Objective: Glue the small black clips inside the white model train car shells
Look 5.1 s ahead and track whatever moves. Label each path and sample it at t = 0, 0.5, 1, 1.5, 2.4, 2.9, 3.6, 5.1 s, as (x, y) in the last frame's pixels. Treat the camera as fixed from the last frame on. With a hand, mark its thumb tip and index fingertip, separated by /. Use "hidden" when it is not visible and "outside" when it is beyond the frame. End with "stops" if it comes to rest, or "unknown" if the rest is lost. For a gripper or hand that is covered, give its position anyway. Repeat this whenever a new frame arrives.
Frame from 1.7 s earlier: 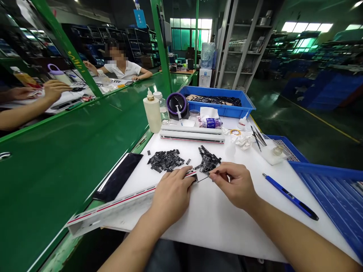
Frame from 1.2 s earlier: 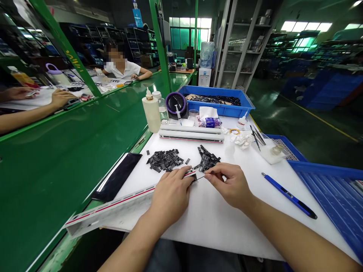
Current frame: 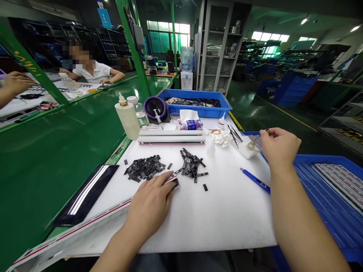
white model train car shell with red stripe: (119, 215) (115, 217) (114, 217) (114, 215) (181, 199) (186, 194) (189, 184) (188, 182)
small black clip: (205, 187) (205, 187) (205, 186) (207, 189) (222, 145) (200, 162) (199, 178) hidden
left hand: (171, 188)/(176, 185) (171, 189)/(176, 187) (171, 185)/(176, 183) (169, 184)/(176, 182) (234, 211)/(231, 202) (195, 164)/(197, 159) (197, 172)/(199, 171) (195, 174)/(195, 174)
right hand: (262, 132)/(263, 135) (216, 178)/(209, 177) (209, 189)/(206, 190) (211, 189)/(210, 193) (225, 148)/(223, 145) (204, 166)/(201, 165) (200, 183)/(202, 180) (198, 185)/(193, 186)

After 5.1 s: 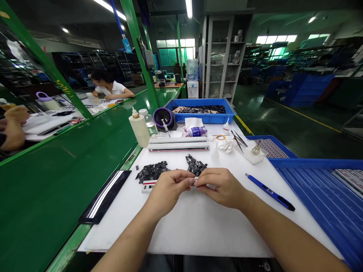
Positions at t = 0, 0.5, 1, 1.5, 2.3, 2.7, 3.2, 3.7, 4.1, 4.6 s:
white model train car shell with red stripe: (191, 185) (181, 186) (168, 197) (176, 203) (186, 196) (186, 193) (178, 195) (183, 194) (194, 191) (217, 189)
small white glue bottle: (215, 154) (215, 154) (215, 154) (215, 154) (215, 154) (221, 150) (176, 157) (207, 144) (238, 146) (244, 144)
left hand: (197, 178)/(198, 178) (160, 193)/(162, 185) (140, 209)/(144, 187) (140, 213)/(139, 195) (141, 213)/(152, 206) (147, 206)/(152, 207) (157, 206)/(153, 205) (153, 206)/(152, 206) (152, 213)/(157, 214) (210, 152)/(216, 149)
right hand: (199, 188)/(195, 189) (204, 176)/(200, 179) (186, 186)/(184, 191) (151, 209)/(146, 215) (197, 201)/(190, 187) (212, 157)/(216, 149) (164, 158)/(165, 141) (197, 141)/(198, 137) (233, 142)/(236, 139) (245, 140)/(245, 137)

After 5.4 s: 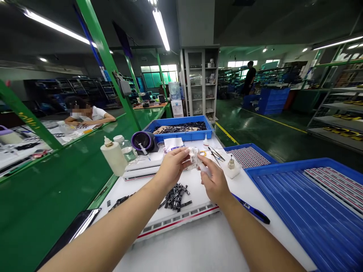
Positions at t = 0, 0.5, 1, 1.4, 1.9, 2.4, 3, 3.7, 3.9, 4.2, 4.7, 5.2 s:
small white glue bottle: (205, 170) (203, 172) (206, 168) (209, 168) (206, 168) (205, 170) (212, 169) (207, 170) (207, 170) (211, 167) (217, 165) (211, 173)
crumpled white tissue: (193, 157) (193, 158) (196, 151) (199, 147) (198, 158) (197, 158) (189, 147) (198, 167) (199, 162) (192, 140) (201, 170) (204, 175)
left hand: (193, 151)/(193, 152) (199, 153)/(195, 154) (201, 145)/(198, 146) (200, 135)/(197, 137) (206, 152)/(204, 151) (201, 147)/(201, 149) (187, 131)/(184, 132) (208, 155)/(204, 157) (206, 150)/(202, 153) (192, 125)/(190, 130) (203, 179)/(202, 163) outside
right hand: (204, 173)/(197, 155) (201, 174)/(195, 157) (204, 170)/(199, 154) (206, 170)/(201, 154) (205, 170)/(203, 153) (204, 173)/(200, 156) (211, 170)/(209, 154) (205, 172)/(206, 160) (205, 172)/(208, 160) (210, 170)/(212, 158) (214, 165)/(216, 156) (211, 168)/(204, 165)

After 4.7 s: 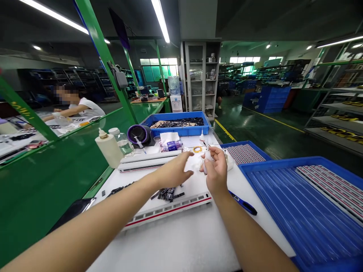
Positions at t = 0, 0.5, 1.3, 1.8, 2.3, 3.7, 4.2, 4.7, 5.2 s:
white model train car shell with red stripe: (175, 210) (175, 210) (186, 208) (189, 207) stops
small white glue bottle: (208, 159) (200, 166) (125, 219) (122, 220) (121, 220) (124, 218) stops
left hand: (194, 172)/(194, 157) outside/(97, 261) (124, 237)/(118, 236) (123, 236)/(121, 230) (126, 235)/(123, 230) (125, 235)/(120, 236) (125, 235)/(118, 237) stops
right hand: (205, 159)/(207, 150) (200, 161)/(194, 159) (105, 225)/(108, 225) (100, 228)/(103, 230) (99, 226)/(104, 231) (101, 225)/(109, 233) stops

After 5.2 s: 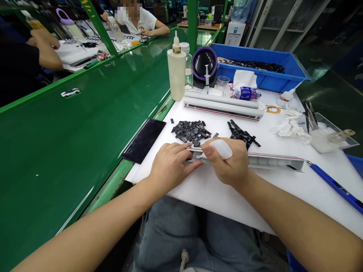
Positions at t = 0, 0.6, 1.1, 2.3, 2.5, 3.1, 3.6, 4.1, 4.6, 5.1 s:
white model train car shell with red stripe: (247, 159) (233, 155) (233, 155) (238, 158) (238, 160) (246, 163) (246, 162) (245, 162) (237, 159) (235, 157)
thin applicator stick: hidden hidden hidden hidden (219, 148) (192, 157) (196, 154) (193, 155) outside outside
small white glue bottle: (220, 149) outside (277, 128) (272, 131) stops
right hand: (206, 147)/(204, 157) outside/(351, 74) (275, 134)/(273, 124) unknown

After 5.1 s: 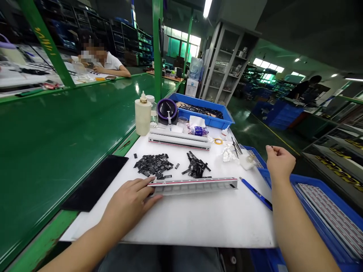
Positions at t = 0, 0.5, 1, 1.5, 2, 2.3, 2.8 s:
white model train car shell with red stripe: (193, 186) (197, 185) (189, 183) (187, 185) (184, 184) (184, 184) (187, 186)
left hand: (160, 194)/(152, 194) (160, 195)/(153, 195) (147, 201)/(153, 192) (142, 200)/(148, 199) (137, 192)/(137, 193) (136, 192)/(137, 194) (131, 197)/(134, 199)
right hand: (267, 147)/(267, 149) (222, 159)/(221, 156) (211, 167)/(207, 170) (210, 168)/(207, 172) (221, 164)/(217, 165) (218, 169)/(214, 168) (214, 178)/(211, 175)

